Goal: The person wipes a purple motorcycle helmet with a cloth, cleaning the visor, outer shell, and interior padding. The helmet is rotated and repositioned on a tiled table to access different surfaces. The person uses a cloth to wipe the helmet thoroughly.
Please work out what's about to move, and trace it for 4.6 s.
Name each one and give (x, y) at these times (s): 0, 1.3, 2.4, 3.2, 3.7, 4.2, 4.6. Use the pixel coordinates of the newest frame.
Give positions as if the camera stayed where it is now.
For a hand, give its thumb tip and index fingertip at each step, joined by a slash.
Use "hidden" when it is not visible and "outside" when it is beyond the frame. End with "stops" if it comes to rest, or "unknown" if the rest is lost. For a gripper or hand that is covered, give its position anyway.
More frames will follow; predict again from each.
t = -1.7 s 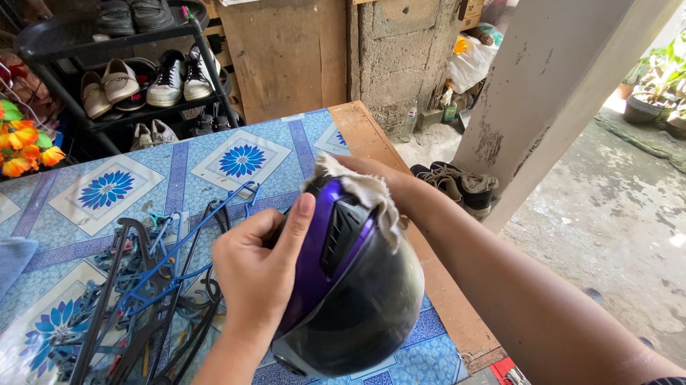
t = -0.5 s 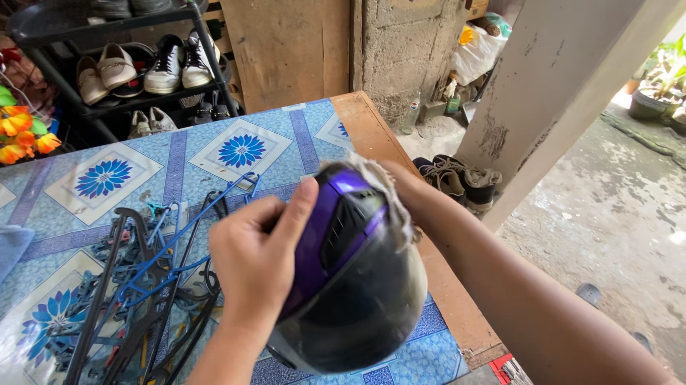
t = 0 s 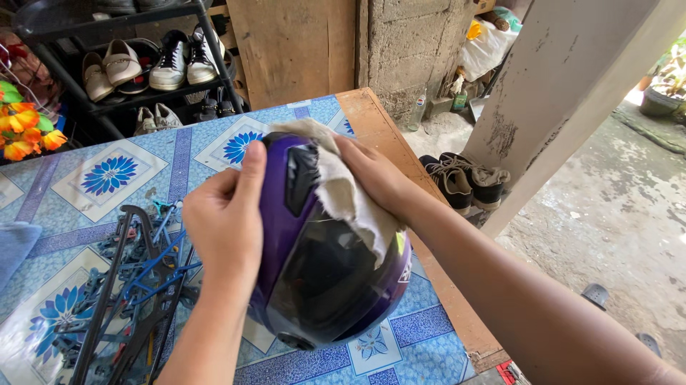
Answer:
purple motorcycle helmet: (327, 244) (303, 244) (295, 243) (304, 240) (304, 236) (307, 244) (330, 254)
frayed beige cloth: (348, 195) (328, 227) (330, 228) (342, 223) (343, 232) (333, 233) (393, 229)
left hand: (255, 150)/(254, 206) (310, 177)/(260, 186) (288, 179)/(244, 196) (300, 180)/(255, 200) (260, 161)/(255, 187) (227, 155)/(240, 203) (262, 176)/(251, 226)
right hand: (338, 135)/(319, 140) (336, 203)/(316, 166) (314, 187)/(309, 134) (342, 88)/(307, 85) (324, 138)/(337, 155) (301, 172)/(305, 124) (354, 165)/(338, 188)

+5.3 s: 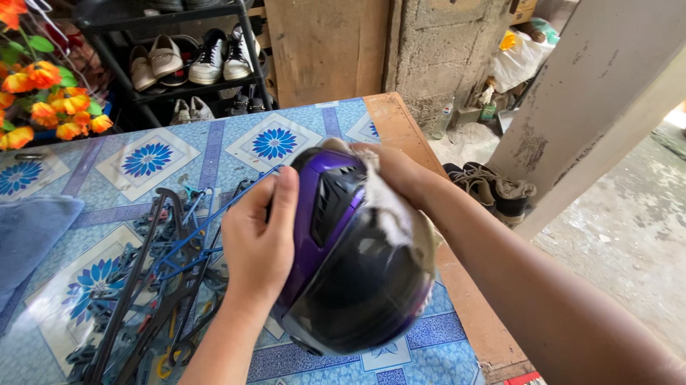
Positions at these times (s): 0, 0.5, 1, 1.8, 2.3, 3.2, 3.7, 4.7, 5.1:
purple motorcycle helmet: (349, 251) (327, 254) (320, 265) (341, 262) (340, 266) (334, 250) (341, 245) (345, 250) (348, 260)
frayed beige cloth: (392, 207) (329, 220) (333, 242) (353, 224) (410, 269) (397, 249) (371, 226) (377, 245) (389, 238)
left hand: (286, 175)/(289, 220) (258, 175)/(281, 172) (238, 139)/(263, 200) (307, 140)/(293, 181) (318, 148)/(297, 177) (307, 130)/(290, 158) (312, 145)/(320, 176) (327, 174)/(340, 194) (342, 149)/(345, 168)
right hand: (348, 150)/(326, 151) (274, 180)/(258, 138) (317, 174)/(292, 149) (331, 150)/(314, 144) (391, 222)/(372, 226) (393, 200)/(372, 212) (347, 154)/(346, 141) (372, 201)/(385, 177) (362, 190)/(373, 161)

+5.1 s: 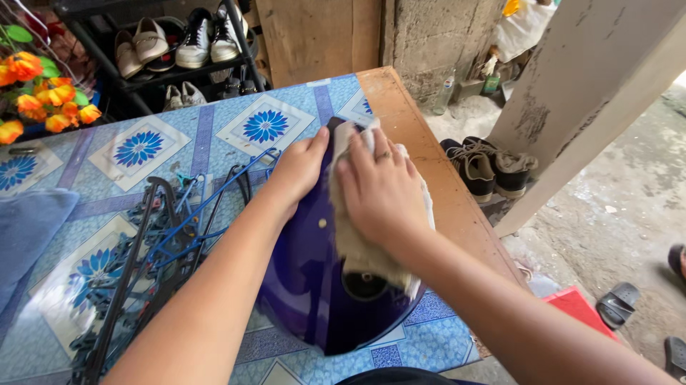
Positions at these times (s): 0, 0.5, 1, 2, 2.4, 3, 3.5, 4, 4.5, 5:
purple motorcycle helmet: (338, 241) (338, 241) (346, 235) (333, 228) (319, 228) stops
frayed beige cloth: (375, 216) (378, 231) (427, 213) (343, 233) (360, 208) (360, 205) stops
left hand: (325, 128)/(332, 148) (333, 130)/(331, 151) (328, 133)/(327, 149) (266, 176)/(273, 215) (261, 173)/(263, 214) (259, 172)/(261, 216) stops
right hand: (345, 169)/(357, 138) (350, 195)/(346, 153) (400, 158)/(387, 170) (303, 258)/(288, 217) (324, 164)/(323, 138) (328, 157)/(328, 138) (331, 156)/(330, 139) (335, 154)/(333, 138) (340, 154)/(335, 139) (342, 153)/(338, 139)

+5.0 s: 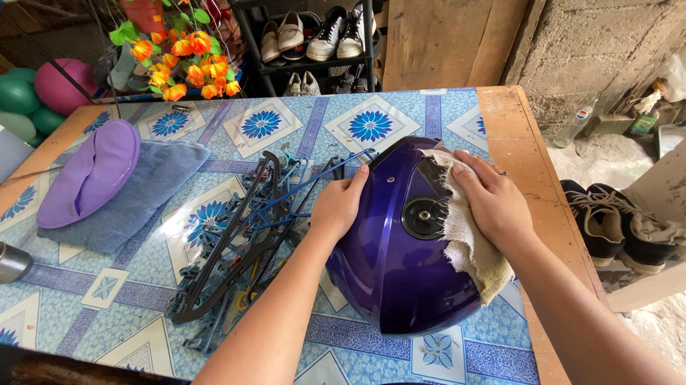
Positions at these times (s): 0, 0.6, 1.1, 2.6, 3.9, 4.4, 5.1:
frayed beige cloth: (467, 228) (468, 229) (452, 234) (425, 246) (440, 230) (434, 230) (431, 243)
left hand: (364, 167)/(353, 208) (362, 167)/(353, 207) (362, 166)/(356, 206) (361, 167)/(358, 202) (353, 171)/(353, 207) (360, 169)/(361, 194) (369, 169)/(369, 205)
right hand: (459, 168)/(456, 152) (465, 170)/(462, 156) (439, 180)/(457, 154) (374, 275)/(368, 239) (412, 185)/(423, 155) (381, 205)/(396, 168) (367, 248)/(378, 203)

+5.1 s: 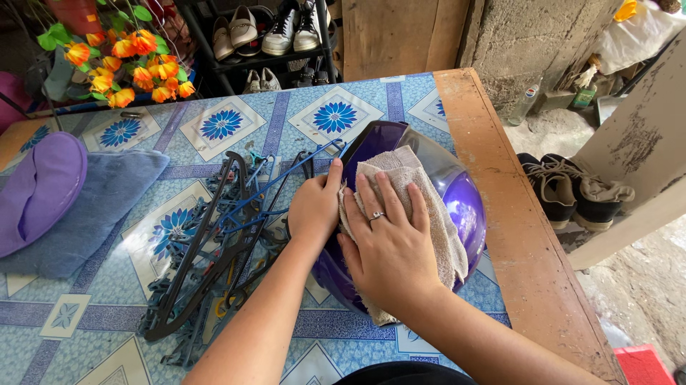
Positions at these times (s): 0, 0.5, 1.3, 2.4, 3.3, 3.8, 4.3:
purple motorcycle helmet: (394, 219) (398, 222) (404, 222) (409, 236) (403, 248) (407, 251) (409, 252)
frayed beige cloth: (405, 225) (413, 230) (426, 240) (463, 224) (415, 252) (408, 234) (428, 219)
left hand: (338, 160)/(342, 196) (339, 160)/(336, 202) (349, 163)/(344, 202) (331, 251)/(360, 243) (330, 185)/(344, 178) (326, 183)/(346, 181) (332, 182)/(349, 181)
right hand: (343, 237)/(350, 191) (395, 242)/(381, 201) (397, 233)/(394, 188) (456, 153)/(449, 168) (398, 269)/(383, 242) (372, 214)/(368, 213) (387, 170)/(392, 161)

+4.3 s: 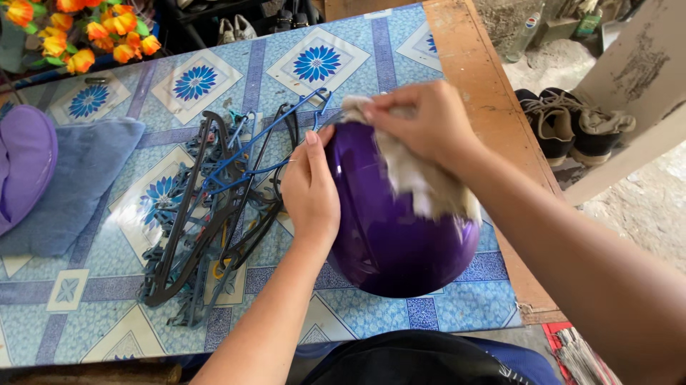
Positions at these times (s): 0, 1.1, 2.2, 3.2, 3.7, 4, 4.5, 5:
purple motorcycle helmet: (399, 205) (392, 201) (390, 202) (385, 208) (355, 216) (351, 216) (355, 219) (335, 219)
frayed beige cloth: (418, 169) (432, 189) (479, 232) (464, 255) (393, 223) (411, 197) (397, 216) (419, 216)
left hand: (311, 135)/(330, 133) (315, 135)/(327, 134) (308, 142)/(322, 133) (378, 126)/(349, 111) (339, 138)/(318, 125) (326, 139)/(313, 126) (315, 148)/(303, 125) (291, 155)/(281, 132)
right hand: (372, 118)/(377, 108) (417, 131)/(405, 112) (464, 175)/(439, 176) (468, 190)/(446, 187) (368, 209)/(364, 150) (400, 130)/(386, 118) (357, 220)/(367, 159) (410, 163)/(406, 140)

